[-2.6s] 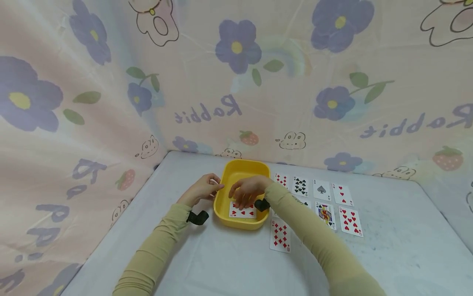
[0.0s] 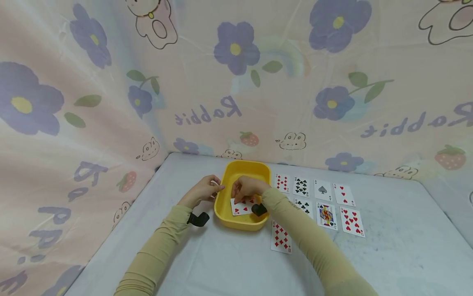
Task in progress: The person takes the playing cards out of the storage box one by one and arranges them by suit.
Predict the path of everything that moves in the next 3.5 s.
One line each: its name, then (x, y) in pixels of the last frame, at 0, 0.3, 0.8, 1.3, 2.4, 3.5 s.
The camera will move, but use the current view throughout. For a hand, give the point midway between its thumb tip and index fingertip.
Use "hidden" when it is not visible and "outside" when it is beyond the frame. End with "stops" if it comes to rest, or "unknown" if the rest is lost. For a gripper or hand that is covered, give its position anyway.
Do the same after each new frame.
six of hearts playing card: (244, 206) (241, 201) (244, 186) (278, 188) (366, 260) hidden
right hand: (236, 200) (236, 192) (252, 177) (292, 181) (377, 247) unknown

